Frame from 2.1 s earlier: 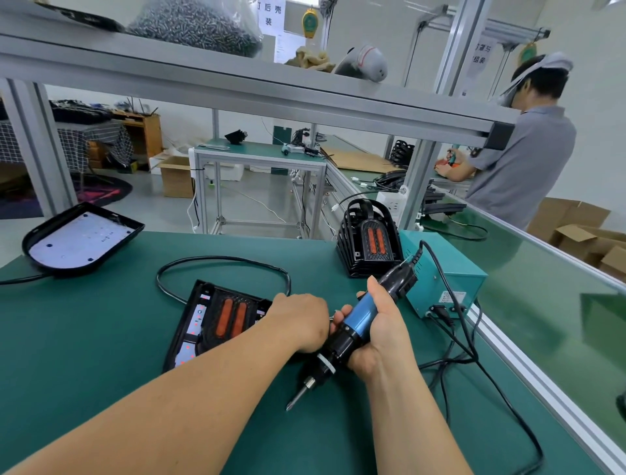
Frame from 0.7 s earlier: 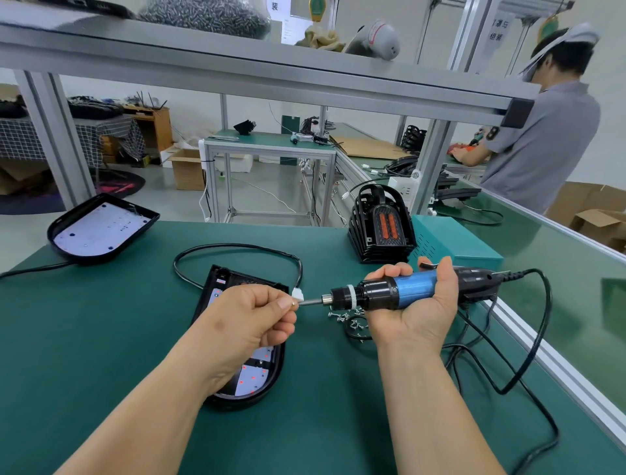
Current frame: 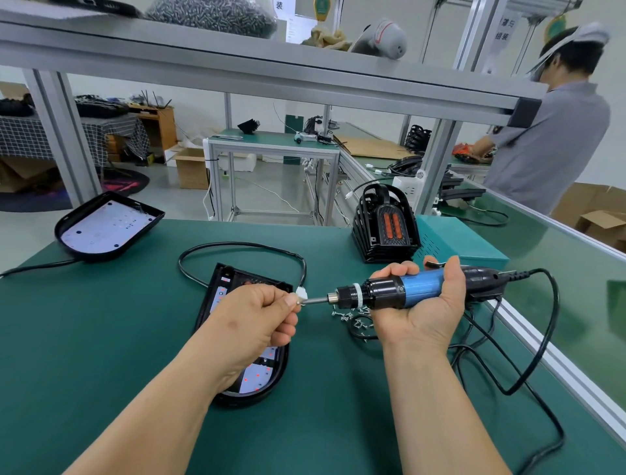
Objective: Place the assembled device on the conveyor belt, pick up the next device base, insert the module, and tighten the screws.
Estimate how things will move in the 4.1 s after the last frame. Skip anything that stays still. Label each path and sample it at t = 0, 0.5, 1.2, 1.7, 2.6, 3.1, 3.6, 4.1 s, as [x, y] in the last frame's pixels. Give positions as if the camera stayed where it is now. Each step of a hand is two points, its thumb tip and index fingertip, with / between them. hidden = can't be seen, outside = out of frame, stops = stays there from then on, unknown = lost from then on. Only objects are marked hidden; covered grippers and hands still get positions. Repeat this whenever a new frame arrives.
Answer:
blue and black electric screwdriver: [420, 286] [420, 286] [419, 286] [421, 286] [405, 263] [348, 235] [339, 236] [328, 234]
black device with orange-striped module and cable: [243, 336] [243, 336] [243, 336] [243, 336] [273, 342] stops
small silver screw: [299, 302] [299, 302] [299, 303] [293, 296] [283, 284] [254, 283] [253, 285] [247, 284]
left hand: [290, 295]/[298, 312] [289, 295]/[298, 313] [289, 295]/[297, 316] [297, 295]/[304, 316] [272, 331]/[252, 275] [275, 328]/[248, 273] [275, 325]/[245, 271] [276, 325]/[255, 271]
right hand: [448, 254]/[427, 262] [446, 251]/[427, 261] [447, 251]/[426, 260] [449, 252]/[429, 258] [431, 225]/[414, 236] [354, 194]/[354, 202] [341, 194]/[344, 203] [331, 192]/[336, 202]

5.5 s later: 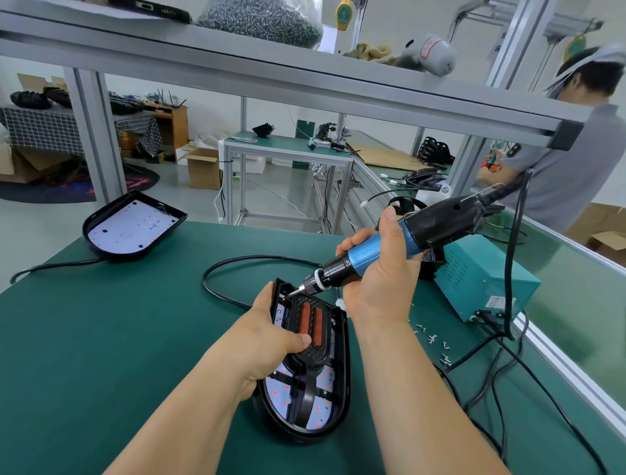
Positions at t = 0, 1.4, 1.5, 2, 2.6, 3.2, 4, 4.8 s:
blue and black electric screwdriver: [371, 252] [373, 251] [372, 252] [372, 252] [362, 250] [365, 254] [379, 271] [343, 298]
black device with orange-striped module and cable: [306, 358] [306, 358] [306, 358] [307, 358] [307, 358] [306, 356] [247, 327] [249, 319]
left hand: [306, 343]/[281, 285] [305, 345]/[283, 286] [304, 345]/[284, 288] [305, 344]/[281, 285] [308, 341]/[279, 283] [308, 340]/[271, 288] [247, 318]/[251, 305] [242, 302]/[245, 289]
right hand: [380, 209]/[382, 222] [378, 207]/[385, 221] [378, 207]/[384, 219] [378, 207]/[383, 219] [371, 204]/[379, 215] [386, 210]/[385, 222] [379, 230]/[375, 255] [334, 292]/[357, 265]

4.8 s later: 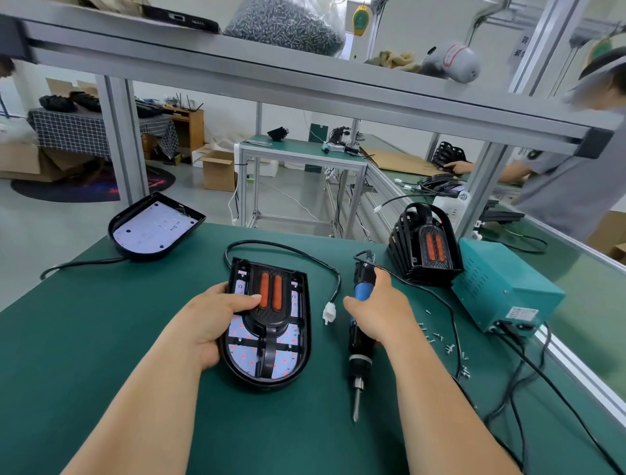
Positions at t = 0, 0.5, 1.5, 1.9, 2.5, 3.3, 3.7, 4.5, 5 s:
blue and black electric screwdriver: [363, 304] [352, 320] stops
black device with orange-striped module and cable: [267, 321] [268, 320] [268, 319] [268, 319] [285, 309] [256, 286] [248, 272] [304, 295] [273, 275]
left hand: [260, 304]/[262, 292] [260, 304]/[262, 291] [199, 253]/[246, 288] [154, 293]/[189, 285] [238, 275]/[234, 302] [221, 284]/[229, 305] [223, 283]/[231, 294] [276, 288]/[251, 257] [255, 287]/[260, 291]
right hand: [350, 297]/[374, 271] [356, 290]/[368, 302] [348, 252]/[328, 247] [364, 288]/[350, 303] [329, 284]/[326, 291] [323, 295]/[334, 288] [301, 313]/[316, 318] [304, 264]/[289, 272] [317, 244]/[308, 254]

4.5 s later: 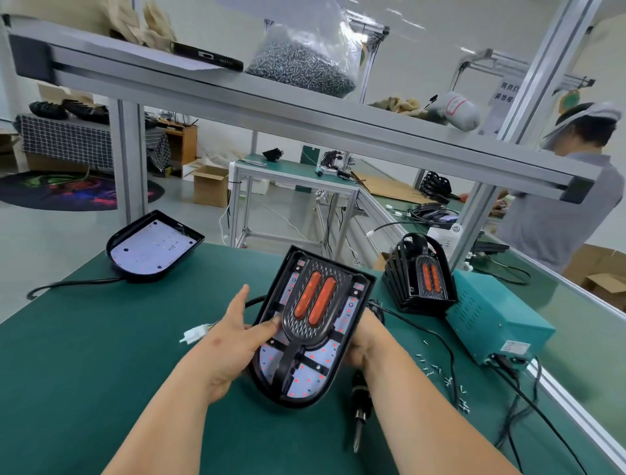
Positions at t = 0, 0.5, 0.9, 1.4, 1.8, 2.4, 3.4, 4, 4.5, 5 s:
black device with orange-striped module and cable: [309, 325] [276, 302] [282, 308] [289, 312] [334, 311] [594, 399] hidden hidden hidden hidden
left hand: [281, 317]/[255, 283] [257, 313]/[261, 318] [263, 315]/[260, 305] [258, 301]/[272, 301] [302, 300]/[317, 297] [528, 359]/[509, 335] outside unknown
right hand: [310, 293]/[296, 301] [321, 272]/[311, 281] [315, 276]/[292, 286] [316, 291]/[311, 295] [369, 306]/[360, 290] outside unknown

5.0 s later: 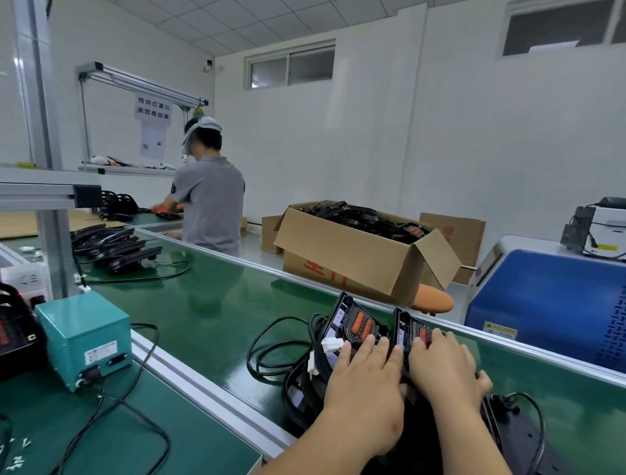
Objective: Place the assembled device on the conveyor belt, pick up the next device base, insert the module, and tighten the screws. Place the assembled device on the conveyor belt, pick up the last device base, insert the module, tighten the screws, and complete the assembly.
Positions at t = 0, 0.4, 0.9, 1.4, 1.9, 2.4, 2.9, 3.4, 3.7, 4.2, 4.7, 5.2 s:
left hand: [401, 374]/[397, 334] [368, 341]/[363, 304] [127, 340]/[124, 310] outside outside unknown
right hand: [423, 337]/[431, 330] [405, 318]/[417, 313] [144, 326]/[159, 292] outside outside outside outside outside outside outside outside outside

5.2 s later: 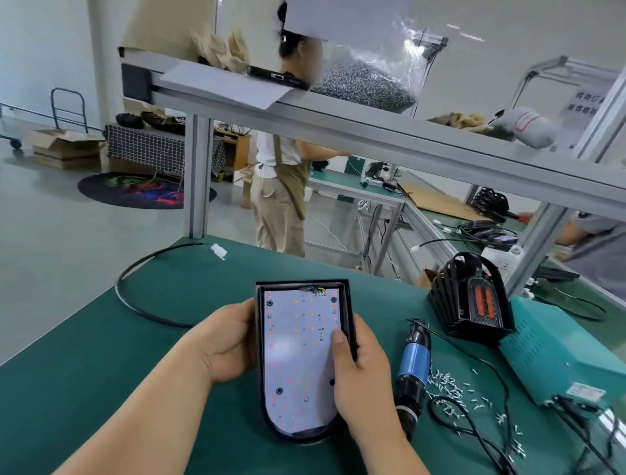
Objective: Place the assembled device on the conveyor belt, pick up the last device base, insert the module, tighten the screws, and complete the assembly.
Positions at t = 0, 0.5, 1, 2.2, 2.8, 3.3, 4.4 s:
black device base with white LED board and cable: [304, 358] [311, 332] [356, 358] [322, 319] [338, 322] [331, 321] [322, 321]
left hand: [277, 295]/[301, 310] [266, 263]/[297, 257] [340, 303]/[351, 308] [295, 267]/[302, 273] [315, 286]/[326, 292] [304, 285]/[317, 293] [299, 294]/[313, 293]
right hand: [334, 330]/[324, 309] [341, 312]/[340, 290] [399, 298]/[376, 281] [281, 374]/[352, 271] [296, 375]/[346, 274] [290, 362]/[337, 288] [284, 364]/[316, 296]

